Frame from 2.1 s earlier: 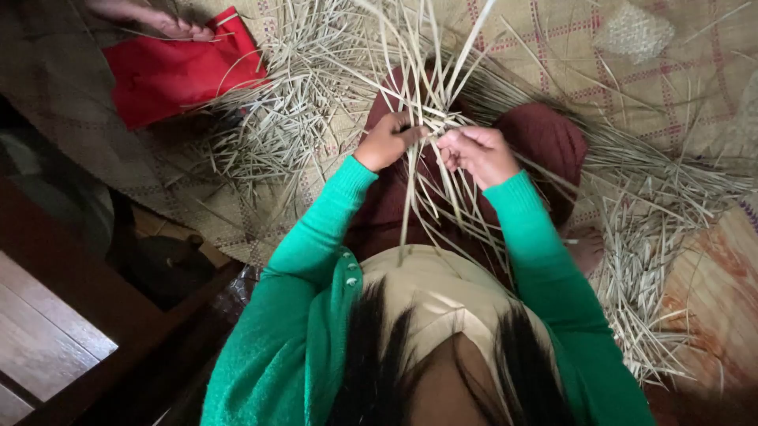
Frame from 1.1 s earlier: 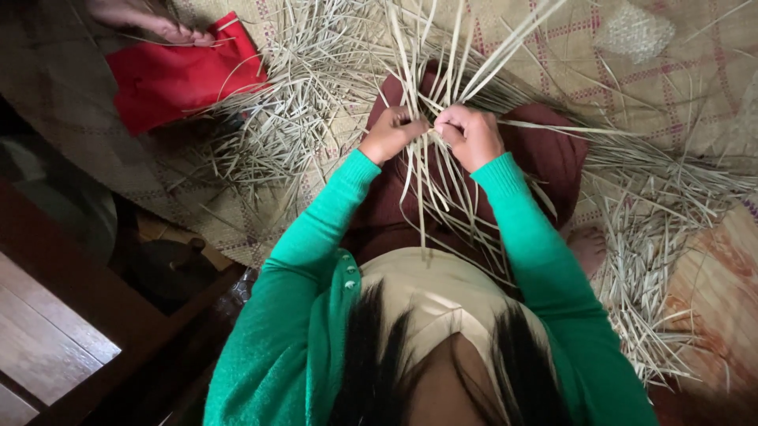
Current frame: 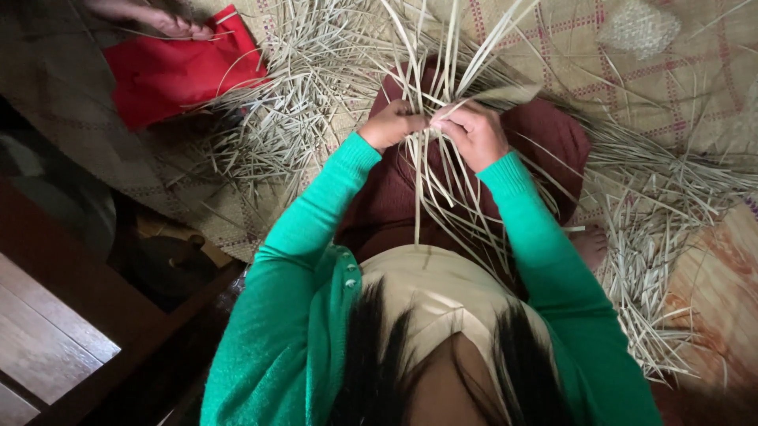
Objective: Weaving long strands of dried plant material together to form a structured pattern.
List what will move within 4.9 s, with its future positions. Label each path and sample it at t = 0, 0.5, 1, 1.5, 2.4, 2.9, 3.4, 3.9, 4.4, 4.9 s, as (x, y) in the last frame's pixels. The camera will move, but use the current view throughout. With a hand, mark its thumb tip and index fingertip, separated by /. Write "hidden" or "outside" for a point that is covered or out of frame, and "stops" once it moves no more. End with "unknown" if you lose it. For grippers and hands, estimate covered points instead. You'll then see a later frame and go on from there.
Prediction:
left hand: (426, 125)/(425, 126) (428, 124)/(427, 128) (431, 127)/(422, 124) (431, 139)/(423, 129) (432, 131)/(425, 117) (436, 130)/(432, 112) (436, 125)/(428, 110) (430, 125)/(422, 111) (421, 113)/(418, 99) (415, 111)/(406, 94)
right hand: (439, 124)/(437, 122) (438, 115)/(441, 118) (442, 127)/(443, 124) (439, 135)/(439, 134) (441, 132)/(438, 125) (440, 129)/(442, 129) (441, 121)/(440, 119) (444, 110)/(439, 109) (434, 115)/(436, 112) (418, 137)/(416, 136)

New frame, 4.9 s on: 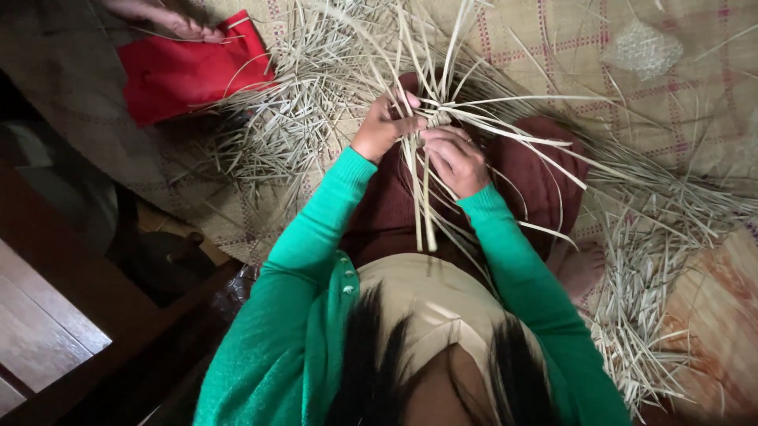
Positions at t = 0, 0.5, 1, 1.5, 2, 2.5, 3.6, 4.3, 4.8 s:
partly woven straw piece with long loose ends: (430, 122) (429, 124) (430, 128) (424, 129) (428, 123) (433, 114) (436, 115) (419, 133) (422, 137)
single dried straw strand: hidden hidden hidden hidden (547, 44) (550, 14) hidden hidden hidden
left hand: (423, 120)/(414, 103) (421, 120)/(414, 106) (417, 126)/(415, 101) (409, 126)/(409, 105) (407, 122)/(404, 105) (423, 120)/(414, 96) (433, 114)/(417, 93) (399, 125)/(392, 113) (406, 122)/(393, 103)
right hand: (425, 145)/(424, 145) (428, 148)/(427, 149) (445, 115)/(447, 112) (440, 115)/(437, 111) (530, 58)/(548, 55) (510, 59)/(517, 54) (473, 91)/(482, 87) (455, 126)/(455, 121) (462, 153)/(460, 147)

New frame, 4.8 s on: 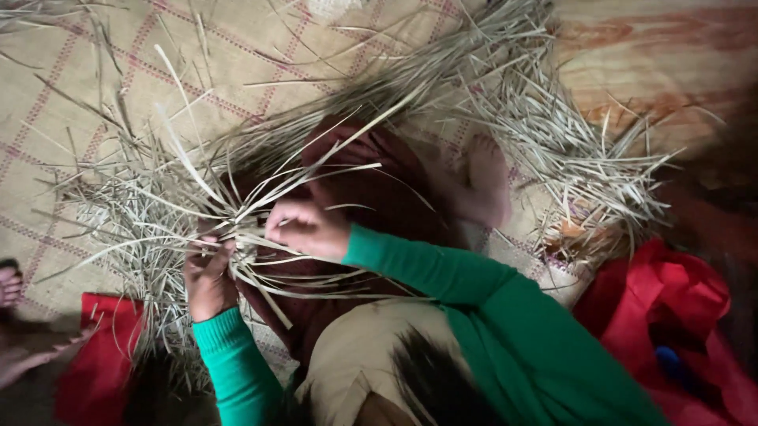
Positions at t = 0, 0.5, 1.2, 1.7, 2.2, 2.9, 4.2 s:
partly woven straw piece with long loose ends: (244, 244) (250, 244) (246, 257) (232, 251) (225, 247) (218, 234) (212, 237)
left hand: (231, 240)/(210, 239) (233, 247)/(215, 246) (219, 261)/(205, 252) (217, 265)/(193, 250) (213, 247)/(150, 252) (207, 249)/(158, 242) (195, 237)/(143, 242)
right hand: (273, 229)/(265, 228) (286, 265)/(286, 267) (273, 271)/(270, 271) (263, 250)/(260, 250) (434, 84)/(427, 93) (441, 103)/(441, 100) (395, 38)/(395, 35)

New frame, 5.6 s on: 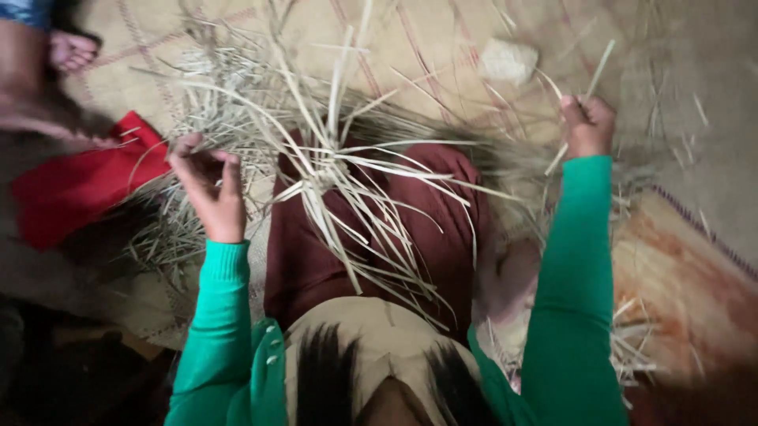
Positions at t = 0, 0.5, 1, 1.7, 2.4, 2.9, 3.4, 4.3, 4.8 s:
single dried straw strand: (583, 106) (580, 108) (327, 203) (308, 176) (352, 184) (362, 240) (355, 198) (341, 192) hidden
left hand: (235, 160)/(197, 136) (210, 174)/(173, 149) (311, 202)/(309, 188) (298, 186)/(291, 189) (291, 214)/(311, 200) (326, 233)/(316, 244) (309, 161)/(287, 150) (319, 174)/(294, 133) (321, 174)/(296, 132)
right hand: (569, 103)/(568, 102) (576, 98)/(568, 85) (344, 194)/(329, 187) (325, 175)/(320, 183) (425, 149)/(407, 143) (375, 243)/(372, 241) (352, 183)/(349, 185) (338, 182)/(341, 183) (341, 178)/(341, 180)

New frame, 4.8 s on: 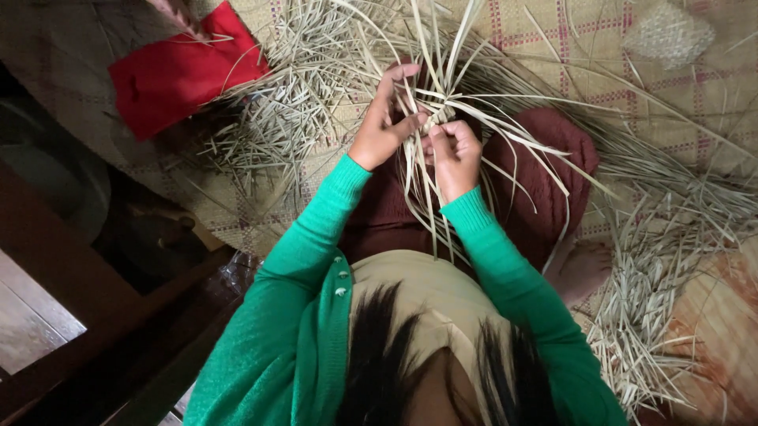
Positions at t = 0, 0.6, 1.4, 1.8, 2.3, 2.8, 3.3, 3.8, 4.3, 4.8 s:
left hand: (421, 121)/(418, 67) (415, 126)/(420, 70) (420, 134)/(417, 68) (424, 135)/(406, 73) (432, 134)/(428, 63) (427, 130)/(420, 69) (429, 133)/(425, 73) (433, 138)/(426, 67) (429, 142)/(429, 90) (433, 135)/(425, 89)
right hand: (435, 132)/(434, 133) (434, 132)/(432, 133) (437, 133)/(438, 130) (441, 133)/(439, 133) (447, 117)/(436, 100) (437, 125)/(437, 124) (438, 132)/(440, 128) (439, 138)/(441, 130) (438, 138)/(443, 135) (437, 132)/(442, 128)

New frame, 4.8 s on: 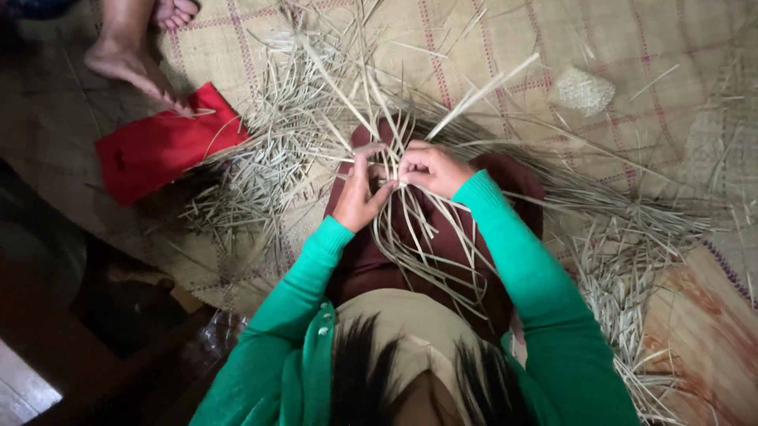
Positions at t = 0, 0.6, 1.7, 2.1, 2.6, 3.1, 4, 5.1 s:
partly woven straw piece with long loose ends: (399, 178) (392, 178) (395, 178) (392, 178) (388, 174) (387, 164) (385, 163) (388, 169)
left hand: (397, 185)/(385, 147) (388, 178)/(375, 138) (391, 186)/(384, 153) (382, 187)/(381, 154) (378, 180)/(368, 135) (380, 167)/(364, 138) (377, 160)/(358, 145) (392, 171)/(375, 155)
right hand: (402, 181)/(407, 177) (405, 172)/(400, 174) (406, 170)/(418, 171) (407, 168)/(407, 173) (395, 171)/(376, 169) (385, 181)/(384, 170) (387, 192)/(380, 189) (391, 186)/(384, 182)

